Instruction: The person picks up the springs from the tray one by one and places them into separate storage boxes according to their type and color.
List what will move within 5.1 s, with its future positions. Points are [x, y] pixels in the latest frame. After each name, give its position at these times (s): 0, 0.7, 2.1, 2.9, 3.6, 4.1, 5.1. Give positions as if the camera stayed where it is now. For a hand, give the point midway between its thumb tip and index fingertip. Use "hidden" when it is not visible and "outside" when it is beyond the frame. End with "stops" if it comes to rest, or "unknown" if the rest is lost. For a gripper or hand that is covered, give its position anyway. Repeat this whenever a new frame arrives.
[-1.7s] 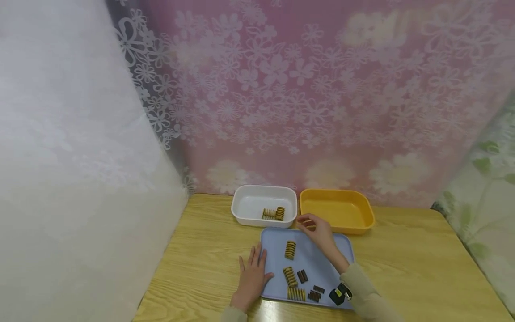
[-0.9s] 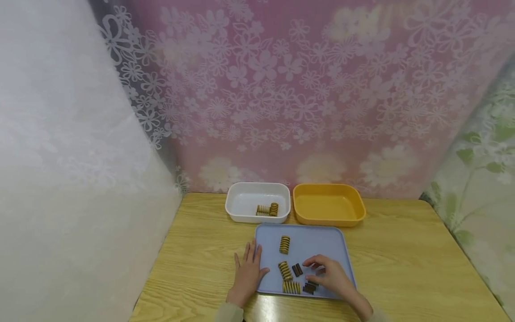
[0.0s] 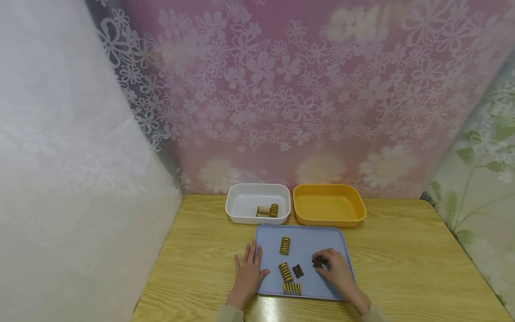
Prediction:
small brown spring: [321, 259] [330, 245] [331, 229] [324, 205] [320, 214] [315, 219] [315, 219]
small brown spring: [317, 261] [324, 247] stops
right hand: [320, 263] [334, 243] [330, 228] [325, 205] [323, 207] [332, 211] [326, 245]

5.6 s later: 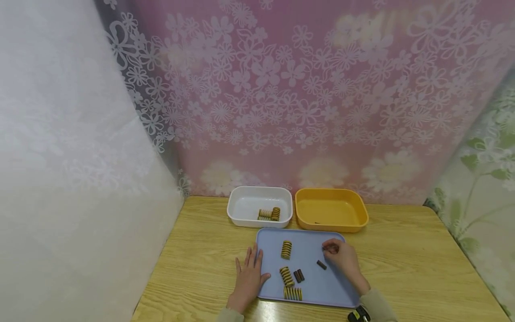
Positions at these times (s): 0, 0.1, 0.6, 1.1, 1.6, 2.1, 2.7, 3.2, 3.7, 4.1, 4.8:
small brown spring: [328, 249] [328, 247] [329, 239] [332, 216] [330, 212] [325, 218] [320, 221] stops
small brown spring: [321, 265] [321, 265] [321, 265] [321, 265] [321, 265] [321, 265] [321, 265] [321, 265] [320, 263] [322, 258] [327, 250]
right hand: [329, 249] [329, 245] [329, 238] [332, 215] [330, 212] [328, 214] [336, 216] [330, 249] [322, 263] [322, 258] [327, 249]

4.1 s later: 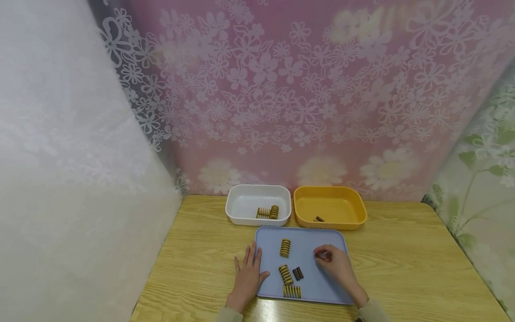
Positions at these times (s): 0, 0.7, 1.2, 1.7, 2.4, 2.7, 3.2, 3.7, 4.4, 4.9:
small brown spring: [321, 256] [326, 248] [332, 231] [333, 209] [331, 216] stops
small brown spring: [300, 273] [300, 273] [300, 273] [300, 273] [300, 273] [300, 273] [300, 273] [300, 273] [300, 269] [310, 261]
small brown spring: [295, 275] [295, 275] [295, 275] [295, 275] [295, 275] [295, 275] [295, 275] [295, 275] [296, 271] [303, 265]
right hand: [321, 256] [326, 247] [331, 229] [332, 210] [333, 215] [333, 207] [331, 215] [307, 251] [301, 269] [310, 263]

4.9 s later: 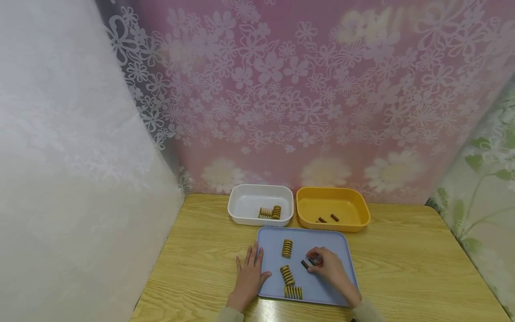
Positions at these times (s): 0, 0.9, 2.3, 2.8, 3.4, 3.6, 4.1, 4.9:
small brown spring: [312, 260] [316, 248] [324, 209] [322, 216] stops
right hand: [313, 263] [317, 248] [326, 211] [327, 214] [329, 214] [324, 225] [310, 253] [310, 258]

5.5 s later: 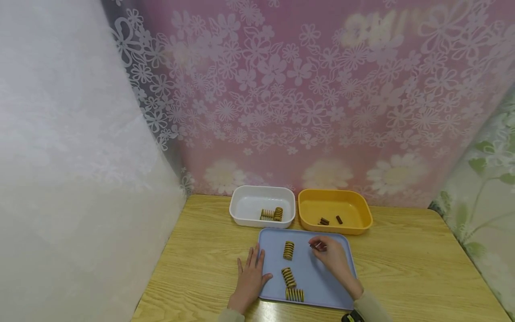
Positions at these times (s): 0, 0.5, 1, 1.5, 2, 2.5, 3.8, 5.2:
small brown spring: [315, 246] [322, 224] [318, 210] [314, 216] [314, 220] stops
large yellow spring: [289, 250] [289, 250] [289, 250] [289, 250] [289, 250] [289, 250] [288, 250] [286, 224]
right hand: [316, 246] [320, 224] [318, 212] [316, 217] [315, 213] [312, 212] [289, 251] [286, 224]

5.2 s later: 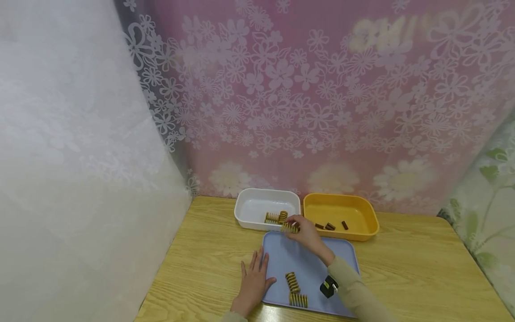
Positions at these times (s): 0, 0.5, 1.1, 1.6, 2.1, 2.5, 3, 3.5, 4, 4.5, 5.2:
large yellow spring: [291, 227] [277, 214] [270, 215] [275, 201] stops
large yellow spring: [293, 283] [293, 283] [293, 283] [293, 283] [293, 283] [293, 283] [293, 283] [294, 277] [301, 266] [301, 262] [293, 230]
right hand: [291, 228] [278, 214] [273, 215] [274, 212] [284, 209] [289, 229] [290, 261] [296, 271] [303, 265] [303, 262] [295, 229]

